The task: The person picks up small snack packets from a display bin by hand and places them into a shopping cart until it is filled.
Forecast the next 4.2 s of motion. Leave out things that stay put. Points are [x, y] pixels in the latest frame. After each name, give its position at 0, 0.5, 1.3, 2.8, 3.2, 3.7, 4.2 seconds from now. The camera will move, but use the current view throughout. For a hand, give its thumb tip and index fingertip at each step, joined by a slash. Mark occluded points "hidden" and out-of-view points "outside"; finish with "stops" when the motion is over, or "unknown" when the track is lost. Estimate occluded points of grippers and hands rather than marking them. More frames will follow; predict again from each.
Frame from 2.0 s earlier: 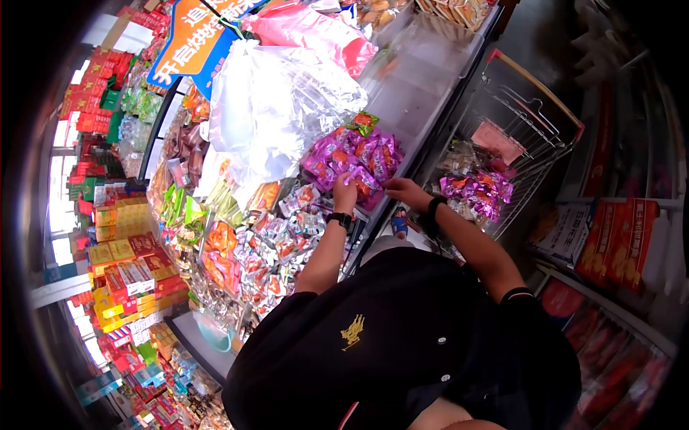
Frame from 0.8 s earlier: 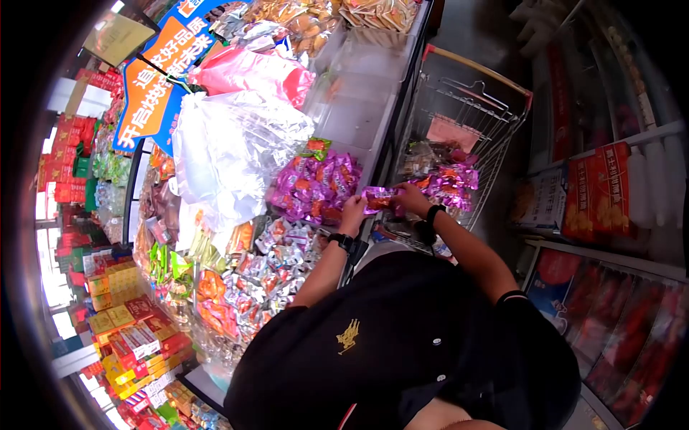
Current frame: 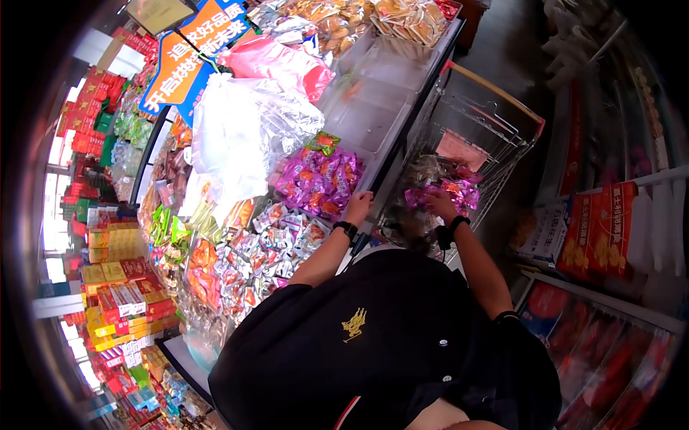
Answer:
bunch of purple snack packets: hidden [340, 193] [341, 192] [447, 196] hidden hidden hidden
bunch of purple snack packets: hidden hidden hidden hidden [342, 175] [341, 177] [365, 187]
left hand: [372, 196]/[373, 193] [333, 197]/[335, 196] [334, 194]/[334, 192] [358, 203]/[360, 199] [343, 186]/[348, 186] [343, 187]/[346, 187] [358, 196]/[364, 194]
right hand: [426, 196]/[424, 197] [347, 189]/[347, 186] [345, 189]/[347, 190] [406, 193]/[406, 188] [346, 164]/[346, 157] [339, 162]/[342, 154] [378, 180]/[381, 176]

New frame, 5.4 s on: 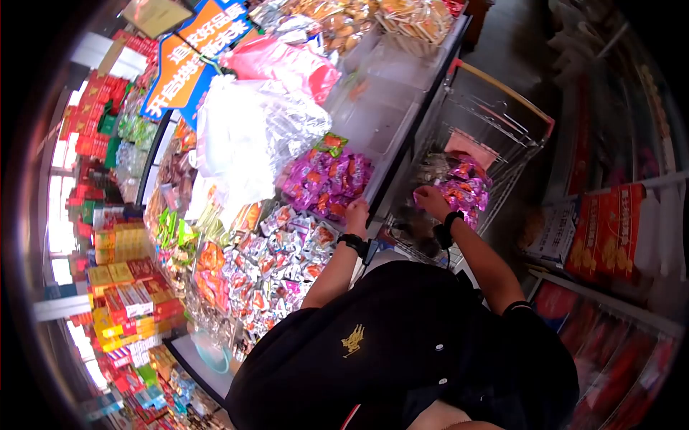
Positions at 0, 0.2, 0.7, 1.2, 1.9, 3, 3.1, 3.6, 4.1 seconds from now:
bunch of purple snack packets: hidden hidden [343, 183] [344, 185] [413, 205] [460, 194] [460, 194] hidden hidden
left hand: [365, 202]/[366, 202] [346, 199]/[347, 196] [336, 195]/[339, 193] [337, 194]/[343, 191] [393, 216]/[397, 212] [387, 228]/[388, 227] [376, 219]/[377, 217] [350, 193]/[355, 193] [349, 187]/[349, 188]
right hand: [417, 197]/[417, 194] [383, 185]/[383, 182] [331, 165]/[331, 153] [341, 166]/[342, 156] [431, 208]/[431, 201] [458, 219]/[456, 216] [449, 215]/[447, 213] [374, 172]/[373, 168] [349, 162]/[350, 157]

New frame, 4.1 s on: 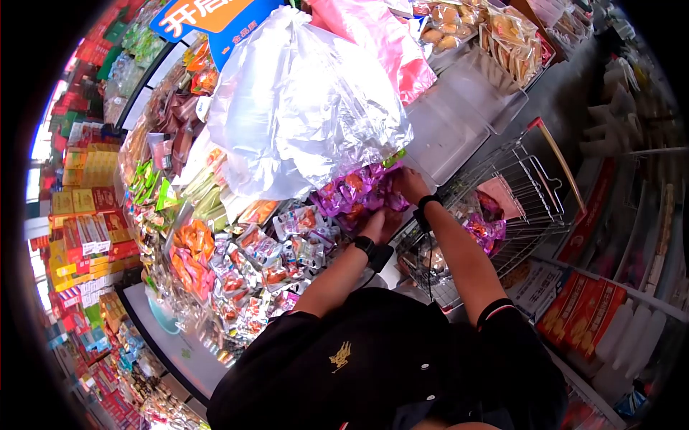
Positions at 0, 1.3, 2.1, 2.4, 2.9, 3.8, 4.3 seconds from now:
bunch of purple snack packets: [389, 198] [489, 265] [491, 257] hidden hidden hidden hidden
bunch of purple snack packets: hidden hidden hidden hidden [386, 208] [395, 220] [472, 273]
left hand: [392, 209]/[394, 212] [478, 263]/[480, 259] [408, 251]/[407, 245] [385, 229]/[387, 224] [379, 209]/[384, 210] [393, 232]/[397, 233] [450, 270]/[445, 265]
right hand: [401, 180]/[402, 173] [500, 278]/[503, 267] [477, 269]/[477, 262] [448, 248]/[448, 241] [394, 201]/[392, 192] [408, 203]/[410, 195] [482, 272]/[485, 259]

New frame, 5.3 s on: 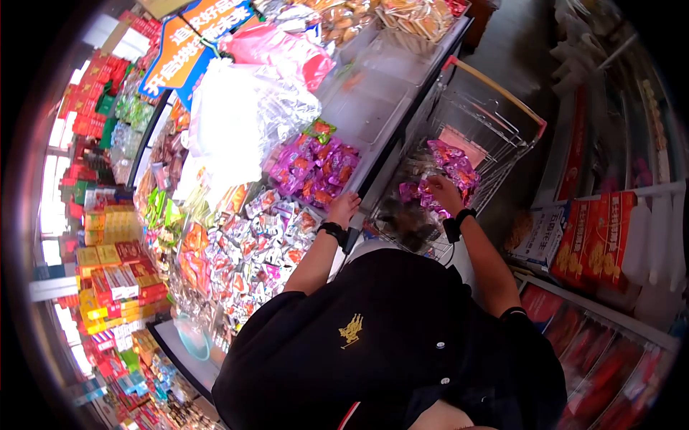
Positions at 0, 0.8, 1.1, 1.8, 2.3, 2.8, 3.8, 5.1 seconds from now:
bunch of purple snack packets: hidden [332, 171] [330, 169] [407, 211] [446, 198] [445, 190] hidden hidden
bunch of purple snack packets: hidden hidden hidden hidden hidden hidden [309, 181] [434, 224]
left hand: [350, 191]/[355, 193] [338, 185]/[343, 187] [334, 184]/[340, 183] [390, 220]/[392, 219] [415, 206]/[416, 198] [359, 205]/[361, 203] [317, 188]/[322, 186] [421, 223]/[422, 218]
right hand: [430, 186]/[428, 180] [336, 158]/[337, 144] [337, 156]/[339, 145] [421, 210]/[423, 203] [456, 211]/[461, 200] [424, 202]/[427, 195] [309, 193]/[312, 185] [451, 223]/[450, 221]

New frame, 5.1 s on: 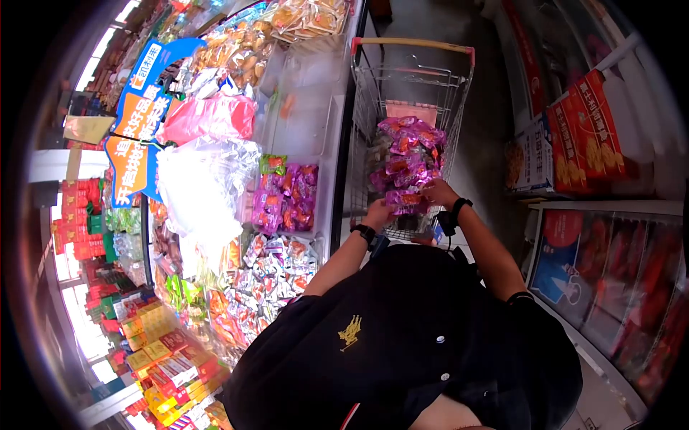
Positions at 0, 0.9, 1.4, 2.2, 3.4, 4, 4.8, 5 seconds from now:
bunch of purple snack packets: [406, 200] [401, 169] hidden hidden hidden hidden hidden hidden
bunch of purple snack packets: hidden hidden [304, 207] [298, 205] [402, 162] hidden hidden hidden
left hand: [395, 204]/[395, 199] [319, 214]/[321, 212] [301, 218]/[304, 215] [293, 216]/[298, 214] [342, 207]/[342, 205] [296, 217]/[299, 213] [290, 202]/[293, 196] [300, 204]/[304, 200]
right hand: [420, 191]/[420, 189] [400, 180]/[401, 176] [321, 190]/[323, 187] [300, 195]/[297, 193] [394, 174]/[393, 172] [310, 195]/[310, 191] [288, 183]/[287, 175] [289, 187]/[291, 174]

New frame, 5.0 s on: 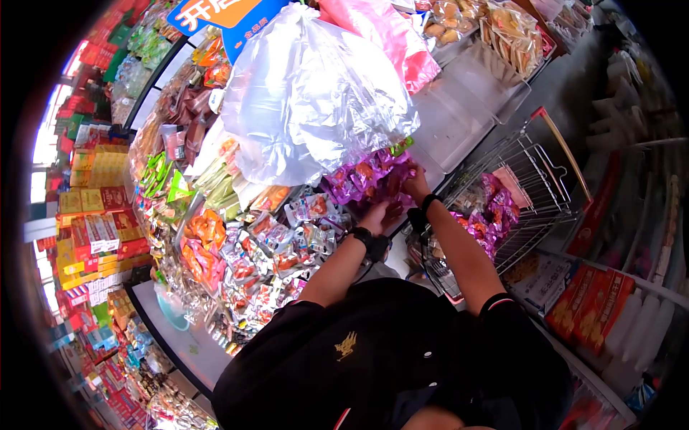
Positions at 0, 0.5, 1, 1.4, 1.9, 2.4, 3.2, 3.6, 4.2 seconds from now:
bunch of purple snack packets: [395, 189] [453, 223] [495, 247] [493, 250] hidden hidden hidden hidden hidden
bunch of purple snack packets: hidden hidden hidden hidden hidden [386, 203] [394, 206] [443, 236] [506, 255]
left hand: [391, 199]/[397, 198] [436, 237]/[436, 230] [472, 246]/[477, 234] [470, 255]/[473, 243] [401, 224]/[402, 216] [376, 207]/[377, 205] [396, 215]/[394, 211] [448, 246]/[450, 240] [494, 247]/[497, 243]
right hand: [399, 177]/[406, 164] [465, 233]/[466, 220] [509, 269]/[510, 262] [506, 267]/[506, 262] [485, 240]/[484, 233] [409, 201]/[408, 195] [393, 203]/[393, 199] [456, 228]/[453, 221] [518, 266]/[517, 258]

